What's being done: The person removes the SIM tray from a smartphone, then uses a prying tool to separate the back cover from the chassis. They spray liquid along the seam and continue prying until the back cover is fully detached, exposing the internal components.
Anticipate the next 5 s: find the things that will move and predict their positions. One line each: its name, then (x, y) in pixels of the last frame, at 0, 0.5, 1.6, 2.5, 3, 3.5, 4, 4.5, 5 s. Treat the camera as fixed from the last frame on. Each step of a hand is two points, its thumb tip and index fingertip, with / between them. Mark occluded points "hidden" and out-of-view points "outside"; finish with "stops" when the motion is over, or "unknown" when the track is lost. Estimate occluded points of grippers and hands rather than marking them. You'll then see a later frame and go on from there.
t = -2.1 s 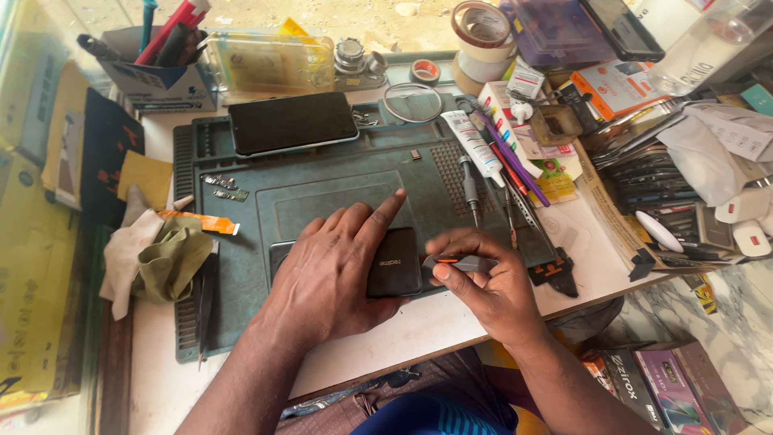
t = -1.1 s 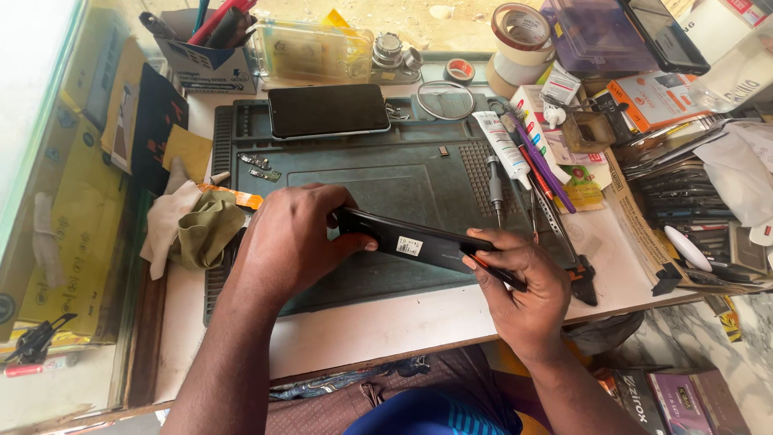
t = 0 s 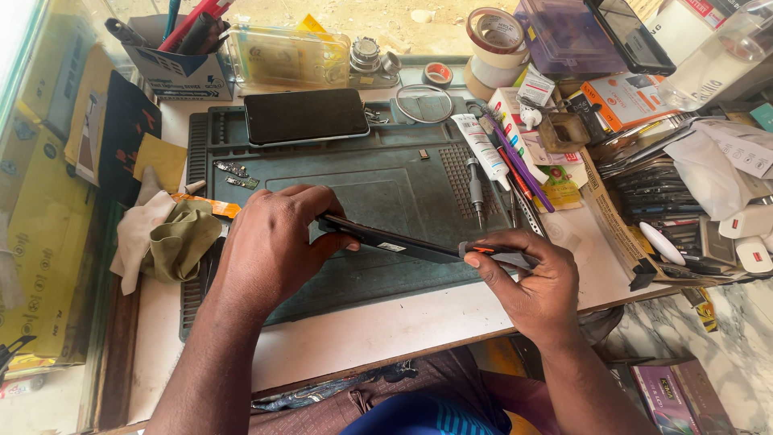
black and orange prying tool: (493, 253) (489, 247) (450, 225) (426, 194) (419, 199) (396, 199) (384, 189) (415, 196) (476, 198)
left hand: (355, 245)/(331, 223) (352, 251)/(337, 220) (371, 244)/(353, 226) (371, 238)/(350, 226) (376, 240)/(351, 224) (377, 239)/(352, 217) (372, 235)/(356, 212) (373, 236)/(345, 220) (373, 235)/(347, 221)
right hand: (474, 261)/(482, 246) (468, 250)/(475, 236) (435, 235)/(438, 220) (416, 216)/(414, 205) (401, 218)/(410, 211) (381, 215)/(389, 205) (370, 208)/(380, 200) (402, 219)/(413, 201) (468, 216)/(476, 203)

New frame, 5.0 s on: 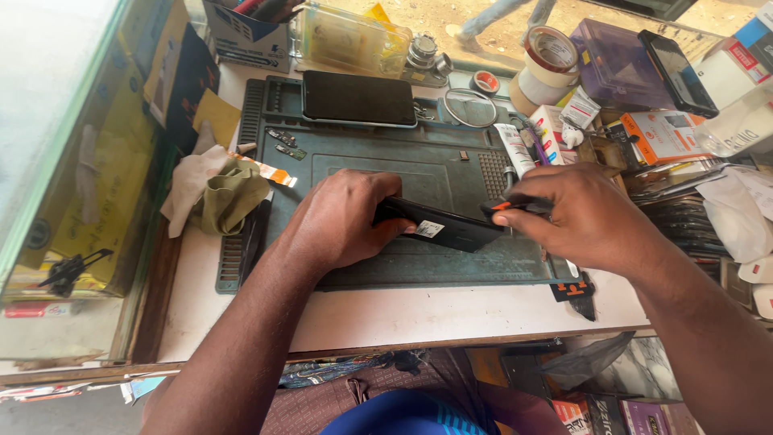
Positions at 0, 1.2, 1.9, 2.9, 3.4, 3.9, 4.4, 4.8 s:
black Realme smartphone with white sticker: (435, 226) (431, 229) (439, 231) (442, 230) (445, 229) (447, 230) (444, 227) (463, 239)
black and orange prying tool: (512, 205) (470, 200) (466, 206) (506, 216) (515, 219) (509, 225) (528, 229) (522, 232)
left hand: (406, 226)/(384, 208) (407, 237)/(381, 216) (432, 235)/(413, 218) (435, 233)/(406, 224) (435, 225)/(404, 221) (434, 227)/(405, 220) (431, 232)/(409, 212) (446, 245)/(472, 208)
right hand: (502, 222)/(510, 211) (456, 217)/(463, 206) (458, 228)/(463, 210) (488, 234)/(494, 216) (499, 243)/(514, 225) (512, 240)/(533, 236) (515, 238)/(518, 237) (506, 239)/(506, 243)

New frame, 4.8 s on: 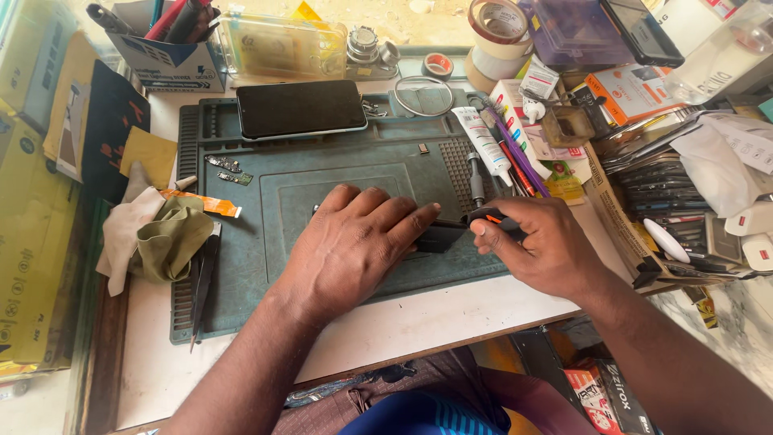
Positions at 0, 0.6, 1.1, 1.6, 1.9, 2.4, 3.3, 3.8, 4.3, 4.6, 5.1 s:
black Realme smartphone with white sticker: (429, 238) (429, 241) (429, 242) (427, 243) (422, 239) (420, 236) (397, 216) (397, 218) (390, 223) stops
black and orange prying tool: (493, 219) (494, 227) (480, 230) (462, 242) (459, 246) (473, 246) (467, 220) (463, 222) (461, 229) (458, 233) (460, 235)
left hand: (412, 246)/(432, 204) (400, 246)/(440, 208) (411, 250)/(444, 207) (407, 240)/(443, 212) (409, 236)/(425, 216) (401, 249)/(419, 215) (391, 248)/(405, 184) (390, 257)/(405, 187) (387, 269)/(397, 189) stops
right hand: (477, 228)/(479, 231) (475, 234)/(477, 236) (461, 243)/(474, 239) (455, 255)/(478, 256) (455, 258)/(475, 257) (450, 258)/(464, 246) (448, 234)/(468, 232) (449, 240)/(458, 238) (443, 248)/(450, 259) (440, 250)/(449, 263) (440, 255)/(448, 270)

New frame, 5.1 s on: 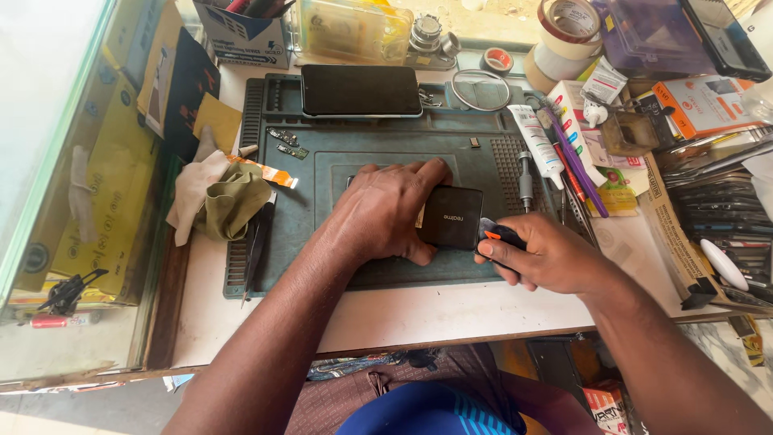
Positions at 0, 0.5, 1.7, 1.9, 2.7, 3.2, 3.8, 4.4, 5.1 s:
black Realme smartphone with white sticker: (432, 216) (430, 193) (409, 168) (416, 169) (423, 175) (421, 174) (422, 168) (431, 177) (453, 189)
black and orange prying tool: (502, 234) (500, 223) (491, 144) (503, 134) (494, 139) (486, 150) (536, 127) (515, 154) (509, 197)
left hand: (421, 261)/(441, 181) (428, 241)/(429, 162) (426, 155)/(404, 116) (416, 146)/(409, 113) (425, 155)/(418, 123) (421, 153)/(414, 119) (415, 152)/(414, 111) (434, 167)/(445, 102) (440, 179)/(457, 157)
right hand: (480, 252)/(485, 268) (483, 232)/(485, 253) (473, 147)/(468, 150) (490, 141)/(479, 148) (470, 146)/(475, 145) (458, 157)/(466, 163) (501, 126)/(498, 110) (461, 158)/(474, 128) (500, 190)/(485, 171)

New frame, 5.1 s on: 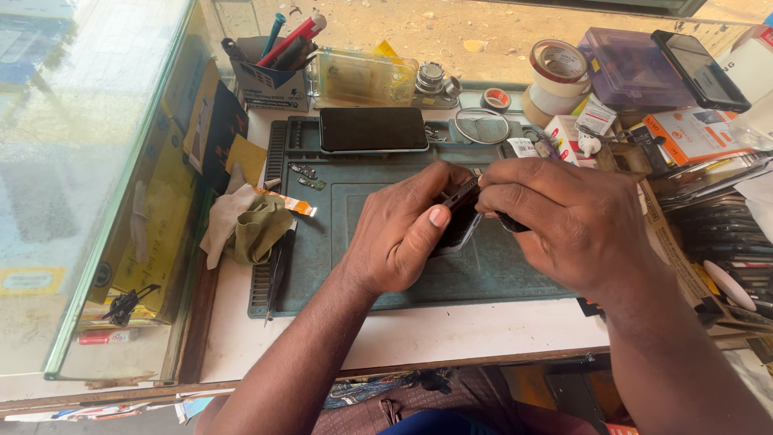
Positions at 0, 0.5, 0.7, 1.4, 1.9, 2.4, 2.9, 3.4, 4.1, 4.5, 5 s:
black Realme smartphone with white sticker: (459, 215) (459, 221) (460, 223) (459, 233) (458, 238) (448, 211) (469, 216) (468, 233) (464, 241) (462, 239) (428, 206)
black and orange prying tool: (511, 221) (524, 238) (529, 245) (542, 270) (549, 287) (505, 235) (478, 257) (490, 303) (494, 317) (495, 302) (556, 188)
left hand: (446, 205)/(462, 186) (450, 210)/(462, 191) (452, 209)/(464, 192) (448, 211)/(456, 200) (448, 209)/(459, 196) (433, 199)/(463, 186) (463, 213)/(472, 208) (458, 221)/(478, 205) (458, 222)/(477, 204) (452, 217)/(471, 200) (399, 167)/(448, 191)
right hand: (503, 215)/(487, 198) (520, 232)/(502, 213) (524, 236)/(508, 221) (540, 253)/(523, 245) (560, 278)/(530, 259) (478, 244)/(460, 209) (481, 254)/(474, 242) (498, 289)/(486, 275) (500, 304)/(484, 285) (490, 287)/(477, 274) (505, 173)/(505, 153)

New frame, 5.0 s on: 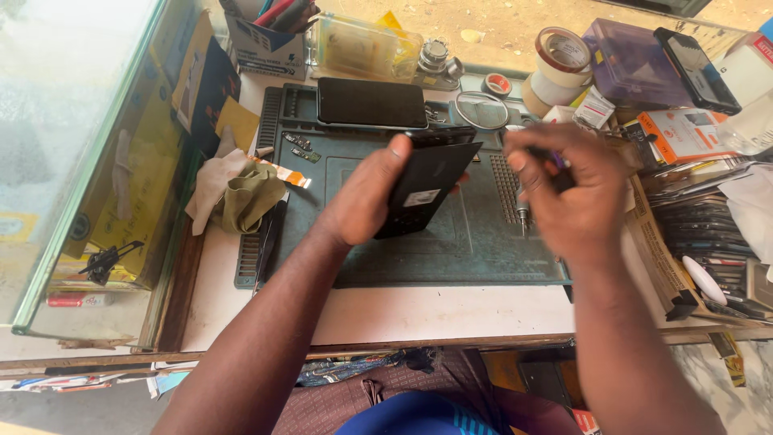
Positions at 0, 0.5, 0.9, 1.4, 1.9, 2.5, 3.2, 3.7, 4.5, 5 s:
black Realme smartphone with white sticker: (425, 184) (399, 172) (405, 174) (410, 180) (405, 195) (407, 199) (416, 205) (413, 202) (405, 201) (401, 195)
black and orange prying tool: (556, 172) (506, 212) (475, 237) (488, 224) (478, 235) (498, 230) (485, 238) (477, 251) (493, 214) (493, 212)
left hand: (401, 140)/(446, 170) (394, 127)/(391, 107) (352, 120)/(367, 104) (371, 143)/(370, 107) (371, 163)/(386, 136) (378, 177)/(390, 147) (395, 187)/(399, 145) (399, 205)/(412, 145) (376, 170)/(375, 133) (378, 159)/(366, 144)
right hand: (506, 154)/(508, 133) (422, 243)/(431, 216) (430, 234)/(444, 222) (450, 225)/(459, 212) (438, 247)/(445, 221) (469, 234)/(469, 217) (461, 237)/(462, 221) (459, 249)/(466, 237) (471, 218)/(478, 179) unknown

